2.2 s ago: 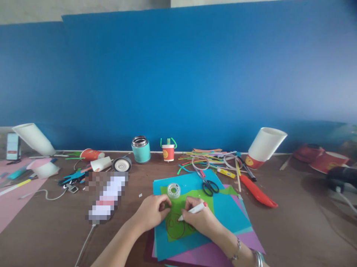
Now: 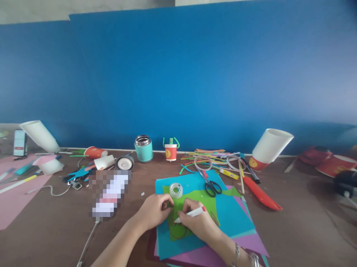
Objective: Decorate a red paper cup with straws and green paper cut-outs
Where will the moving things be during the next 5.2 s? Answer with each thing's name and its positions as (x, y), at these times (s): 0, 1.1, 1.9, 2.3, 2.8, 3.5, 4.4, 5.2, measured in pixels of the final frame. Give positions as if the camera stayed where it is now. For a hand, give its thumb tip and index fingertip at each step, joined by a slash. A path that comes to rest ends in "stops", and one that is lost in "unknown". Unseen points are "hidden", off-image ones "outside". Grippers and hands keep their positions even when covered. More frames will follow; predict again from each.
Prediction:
white marker with red end: (191, 214) (191, 215) (190, 215) (199, 200) (197, 214) (197, 220) stops
right hand: (182, 213)/(187, 217) (181, 214)/(187, 216) (180, 214)/(186, 218) (187, 194)/(193, 202) (185, 215)/(190, 219) (186, 219)/(192, 225) stops

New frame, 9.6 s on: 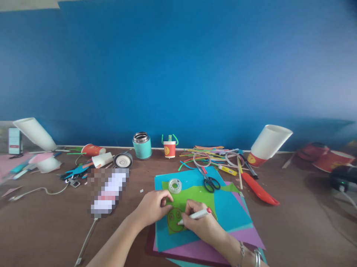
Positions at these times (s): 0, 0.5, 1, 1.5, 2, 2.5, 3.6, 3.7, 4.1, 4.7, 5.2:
white marker with red end: (195, 216) (195, 217) (195, 216) (195, 216) (195, 216) (195, 216) (195, 216) (195, 215) (199, 207) (209, 196) (197, 191)
right hand: (184, 215)/(190, 221) (185, 217)/(191, 222) (185, 215)/(191, 220) (185, 216)/(191, 221) (183, 215)/(190, 220) (184, 215)/(191, 220) (184, 214)/(191, 219) (185, 214)/(190, 219) (186, 201)/(193, 210) (199, 185)/(202, 200) (183, 189)/(191, 196)

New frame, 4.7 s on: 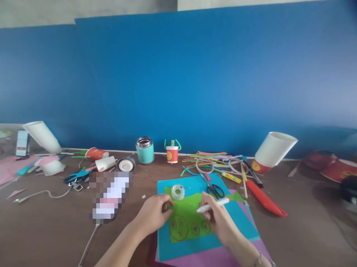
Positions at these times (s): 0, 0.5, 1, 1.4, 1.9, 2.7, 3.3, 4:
white marker with red end: (213, 205) (200, 199) (194, 210) (195, 210) (195, 210) (197, 208) (198, 208) (191, 211)
right hand: (203, 193)/(206, 209) (187, 196)/(195, 204) (184, 209)/(191, 213) (184, 208)/(191, 213) (185, 208)/(191, 214) (187, 207)/(194, 212) (188, 207)/(195, 211) (182, 210)/(188, 213)

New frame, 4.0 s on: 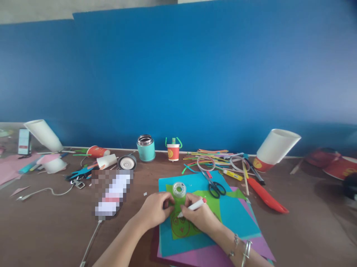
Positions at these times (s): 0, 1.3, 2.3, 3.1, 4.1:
white marker with red end: (192, 208) (190, 208) (206, 192) (217, 199) hidden
left hand: (171, 209)/(173, 206) (172, 208)/(173, 206) (170, 207)/(173, 206) (171, 205)/(174, 204) (172, 196)/(169, 178)
right hand: (183, 206)/(189, 210) (179, 208)/(187, 211) (196, 185)/(201, 195) (205, 192)/(209, 199) unknown

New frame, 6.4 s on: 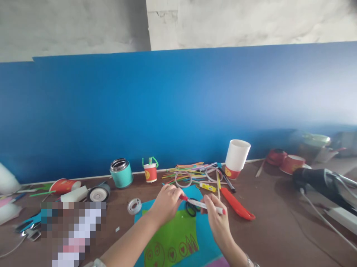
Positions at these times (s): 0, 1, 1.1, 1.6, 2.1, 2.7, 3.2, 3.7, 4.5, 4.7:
white marker with red end: (206, 206) (171, 184) (163, 185) (162, 188) hidden hidden hidden hidden hidden hidden
red marker cap: (183, 198) (158, 188) (153, 189) (150, 194) hidden hidden hidden hidden hidden hidden
green paper sheet: (171, 237) (171, 237) (171, 237) (171, 239) (162, 198) (156, 192) (158, 194) (159, 195) (161, 200) (163, 200)
black-handled scissors: (190, 207) (190, 207) (190, 202) (195, 207) (208, 192) (183, 224) stops
left hand: (181, 198)/(184, 199) (160, 189)/(162, 192) (152, 188)/(154, 191) (167, 235)/(166, 213) (157, 199)/(154, 199) (150, 191)/(147, 200) (161, 197)/(160, 193) (164, 201)/(165, 197) (169, 206)/(171, 204) (171, 207)/(174, 205)
right hand: (204, 194)/(205, 208) (198, 197)/(194, 199) (195, 206)/(192, 203) (206, 214)/(198, 205) (202, 194)/(206, 185) (177, 233)/(179, 228) (175, 234)/(179, 229) (176, 238)/(178, 230) (172, 236)/(175, 234) (171, 236)/(171, 232)

